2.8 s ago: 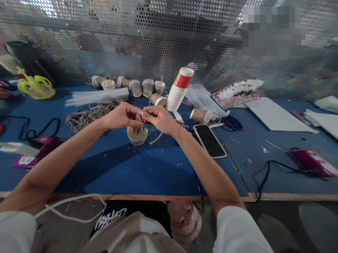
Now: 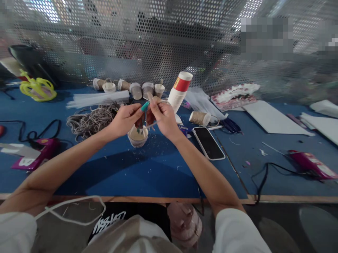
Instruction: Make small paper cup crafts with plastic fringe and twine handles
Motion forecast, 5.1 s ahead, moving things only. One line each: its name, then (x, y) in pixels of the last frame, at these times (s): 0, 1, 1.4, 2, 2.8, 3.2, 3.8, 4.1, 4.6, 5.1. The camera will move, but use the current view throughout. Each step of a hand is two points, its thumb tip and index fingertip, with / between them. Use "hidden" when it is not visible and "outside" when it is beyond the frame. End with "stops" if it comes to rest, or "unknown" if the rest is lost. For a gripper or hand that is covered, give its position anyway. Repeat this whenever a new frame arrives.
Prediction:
short piece of twine: (146, 118) (149, 122) (146, 104) (145, 127) (142, 145) (143, 146) (143, 144) (142, 145) (148, 116) (143, 113)
right hand: (148, 97)/(149, 113) (145, 104)/(149, 117) (145, 107)/(148, 121) (146, 109)/(147, 119) (148, 111)/(147, 121) (148, 112)/(146, 122) (149, 110)/(148, 120) (148, 109)/(147, 121) (149, 107)/(153, 119) (148, 116)/(157, 119)

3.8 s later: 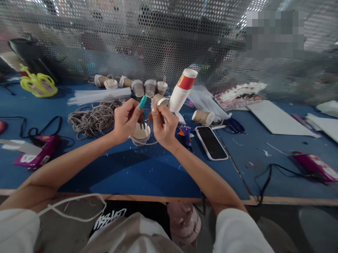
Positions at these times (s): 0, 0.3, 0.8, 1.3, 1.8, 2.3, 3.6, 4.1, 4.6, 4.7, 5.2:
short piece of twine: (146, 143) (145, 144) (151, 115) (146, 111) (160, 115) (162, 128) (148, 104) (146, 106) (145, 107) (145, 108) (145, 112)
left hand: (143, 105)/(139, 116) (144, 104)/(138, 115) (142, 99)/(141, 91) (136, 95)/(135, 102) (142, 96)/(139, 112) (148, 105)/(139, 118) (141, 94)/(140, 104) (136, 118)/(140, 116) (137, 121)/(138, 118) (135, 123)/(138, 120) (137, 116)/(137, 119)
right hand: (153, 108)/(151, 119) (152, 107)/(150, 119) (152, 106)/(156, 117) (151, 114)/(161, 118) (147, 114)/(155, 111) (147, 99)/(153, 117) (149, 104)/(157, 115) (150, 121)/(156, 128) (144, 122)/(156, 129) (143, 124)/(155, 130) (149, 126)/(158, 133)

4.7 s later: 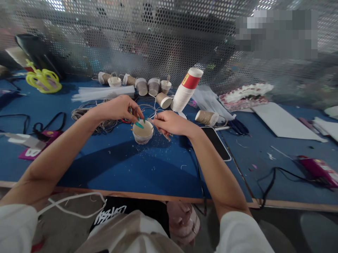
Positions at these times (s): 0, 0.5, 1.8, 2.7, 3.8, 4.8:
short piece of twine: (149, 106) (148, 110) (147, 120) (147, 125) (150, 105) (144, 100)
left hand: (138, 122)/(142, 119) (141, 114)/(140, 117) (137, 120)/(138, 119) (146, 146)/(146, 120) (134, 144)/(144, 111) (140, 91)/(133, 101)
right hand: (147, 122)/(158, 129) (153, 125)/(161, 132) (154, 129)/(156, 134) (147, 125)/(145, 128) (152, 110)/(161, 118) (180, 127)/(197, 130)

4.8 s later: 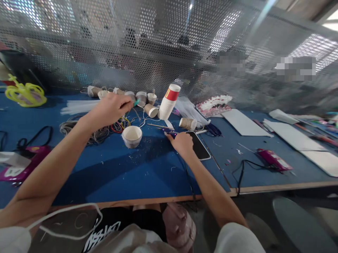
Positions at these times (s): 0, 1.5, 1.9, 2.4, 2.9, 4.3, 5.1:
short piece of twine: (135, 111) (135, 118) (134, 118) (133, 117) (131, 115) (131, 129) (145, 135)
blue hot glue gun: (170, 131) (169, 123) (168, 123) (169, 123) (173, 120) (166, 133) (166, 133)
left hand: (131, 103)/(126, 112) (134, 113)/(125, 118) (132, 112)/(125, 116) (129, 111)/(124, 115) (128, 106)/(123, 113) unknown
right hand: (167, 133)/(181, 135) (166, 129)/(171, 125) (165, 129)/(171, 126) (166, 129)/(171, 126) (169, 127)/(175, 126) (122, 121)/(133, 125) (141, 122)/(146, 125)

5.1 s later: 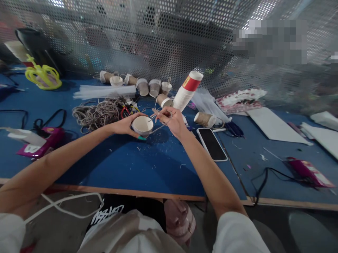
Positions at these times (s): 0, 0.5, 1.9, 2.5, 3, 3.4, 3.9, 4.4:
small paper cup with plastic fringe: (142, 127) (145, 129) (147, 132) (147, 133) (147, 133) (146, 132) (144, 131) (143, 131)
short piece of twine: (156, 128) (174, 134) (161, 140) (158, 139) (156, 137) (155, 137) (150, 131) (148, 131)
left hand: (142, 138)/(148, 116) (149, 142)/(145, 120) (151, 147)/(146, 124) (151, 146)/(146, 124) (150, 148)/(146, 124) (150, 147)/(147, 124) (144, 144)/(146, 122) (144, 144)/(147, 122)
right hand: (153, 112)/(158, 117) (151, 116)/(158, 121) (147, 118)/(154, 124) (150, 116)/(152, 120) (150, 117)/(150, 121) (149, 118)/(149, 121) (152, 119)/(150, 121) (153, 120)/(150, 122)

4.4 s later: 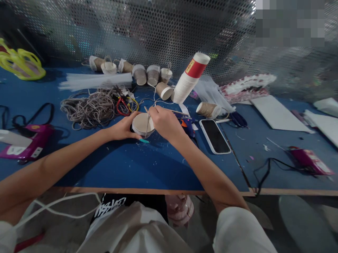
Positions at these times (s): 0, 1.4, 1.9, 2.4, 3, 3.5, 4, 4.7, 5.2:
small paper cup with plastic fringe: (143, 126) (145, 125) (146, 125) (144, 122) (145, 125) (145, 125) (143, 121) (138, 117) (139, 119)
short piece of twine: (147, 124) (153, 122) (151, 119) (150, 116) (152, 121) (152, 121) (147, 114) (138, 106) (140, 107)
left hand: (144, 140)/(146, 115) (147, 140)/(146, 117) (147, 138)/(145, 116) (147, 135)/(143, 113) (147, 139)/(145, 115) (147, 139)/(146, 115) (147, 135)/(142, 113) (142, 130)/(140, 108) (142, 132)/(140, 107)
right hand: (153, 112)/(149, 115) (149, 111)/(150, 114) (150, 112)/(152, 110) (152, 112)/(154, 106) (150, 109)/(149, 111) (149, 109)/(150, 113) (160, 109)/(165, 104) (176, 124)/(198, 124) (179, 123)/(187, 128)

